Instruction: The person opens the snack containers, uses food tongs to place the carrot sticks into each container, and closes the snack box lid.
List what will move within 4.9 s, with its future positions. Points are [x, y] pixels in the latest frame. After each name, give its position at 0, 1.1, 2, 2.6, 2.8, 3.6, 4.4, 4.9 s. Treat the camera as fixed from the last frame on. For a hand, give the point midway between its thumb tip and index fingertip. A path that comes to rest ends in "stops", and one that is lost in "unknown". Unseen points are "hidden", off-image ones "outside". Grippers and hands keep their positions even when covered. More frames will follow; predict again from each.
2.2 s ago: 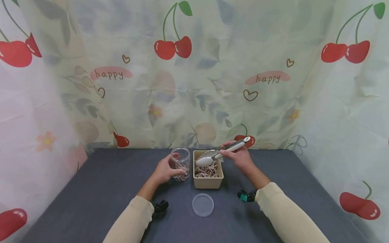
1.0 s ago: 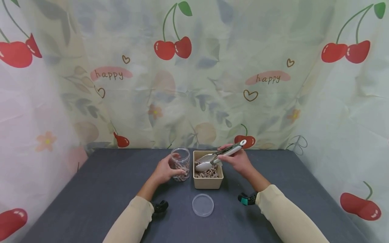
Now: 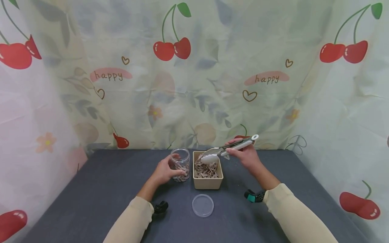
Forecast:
metal food tongs with white tips: [228, 149] [218, 135] [202, 141] [202, 140] [202, 139] [219, 134] [227, 149] [225, 157]
bunch of pinkish-brown snack sticks: [200, 158] [187, 143] [176, 155] hidden hidden hidden hidden hidden
right hand: [226, 145] [216, 132] [200, 138] [200, 137] [201, 136] [217, 132] [224, 145] [222, 153]

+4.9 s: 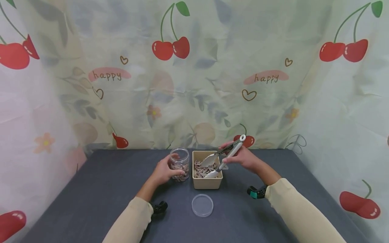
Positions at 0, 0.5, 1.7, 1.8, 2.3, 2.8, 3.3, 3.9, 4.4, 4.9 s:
metal food tongs with white tips: [224, 157] [222, 157] [225, 153] [226, 152] [230, 147] [230, 141] [225, 133] [210, 134] [206, 137] [209, 137]
bunch of pinkish-brown snack sticks: hidden hidden [201, 166] [201, 166] [202, 160] [200, 152] [193, 144] [179, 147] [177, 152] hidden
right hand: [221, 152] [219, 154] [222, 150] [223, 149] [228, 144] [228, 138] [223, 131] [209, 131] [206, 134] [208, 134]

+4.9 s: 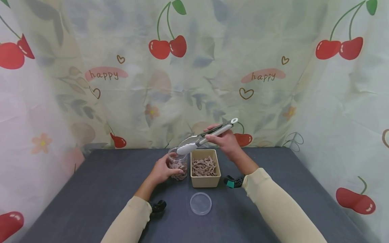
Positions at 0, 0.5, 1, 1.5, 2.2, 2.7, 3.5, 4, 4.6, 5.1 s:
metal food tongs with white tips: [207, 136] [216, 135] [222, 142] [223, 149] [218, 156] [218, 156] [218, 154] [220, 148] [221, 140] [219, 131]
bunch of pinkish-brown snack sticks: hidden hidden hidden hidden hidden hidden [196, 167] [196, 162] [196, 153] [192, 143]
right hand: [206, 133] [215, 132] [221, 137] [221, 146] [216, 152] [216, 152] [215, 150] [218, 145] [219, 137] [217, 128]

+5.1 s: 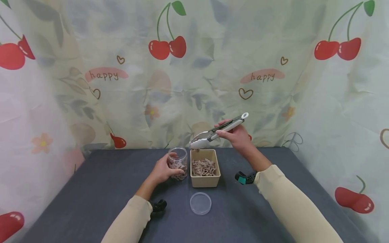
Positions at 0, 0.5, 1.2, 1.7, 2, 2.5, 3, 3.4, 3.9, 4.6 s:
metal food tongs with white tips: [219, 131] [214, 125] [201, 130] [200, 133] [204, 132] [212, 130] [220, 133] [223, 141] [226, 148] [221, 152]
bunch of pinkish-brown snack sticks: [192, 143] [187, 138] [176, 144] hidden hidden hidden hidden hidden hidden hidden
right hand: [217, 128] [211, 123] [199, 128] [199, 130] [202, 129] [210, 128] [218, 132] [221, 138] [223, 144] [217, 148]

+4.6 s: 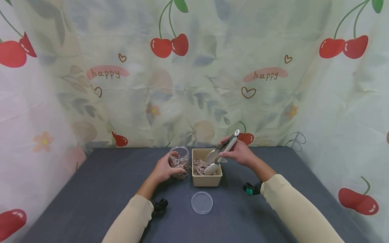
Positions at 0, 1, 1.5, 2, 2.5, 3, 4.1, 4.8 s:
metal food tongs with white tips: [222, 151] [221, 152] [219, 152] [221, 147] [223, 136] [214, 130] [202, 134] [213, 133]
bunch of pinkish-brown snack sticks: hidden hidden [200, 164] [199, 160] [198, 147] [187, 142] hidden hidden
right hand: [219, 148] [218, 149] [216, 149] [218, 145] [221, 133] [213, 127] [202, 131] [212, 129]

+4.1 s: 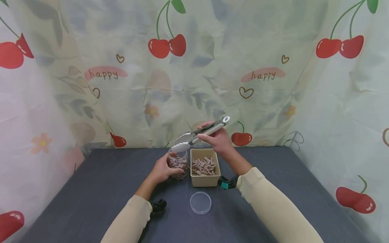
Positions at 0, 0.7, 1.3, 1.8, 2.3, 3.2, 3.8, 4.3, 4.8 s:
metal food tongs with white tips: [200, 134] [211, 133] [223, 140] [223, 149] [217, 154] [217, 153] [214, 153] [216, 154] [217, 155]
right hand: [200, 131] [211, 129] [223, 136] [222, 144] [216, 148] [216, 149] [213, 148] [214, 150] [215, 151]

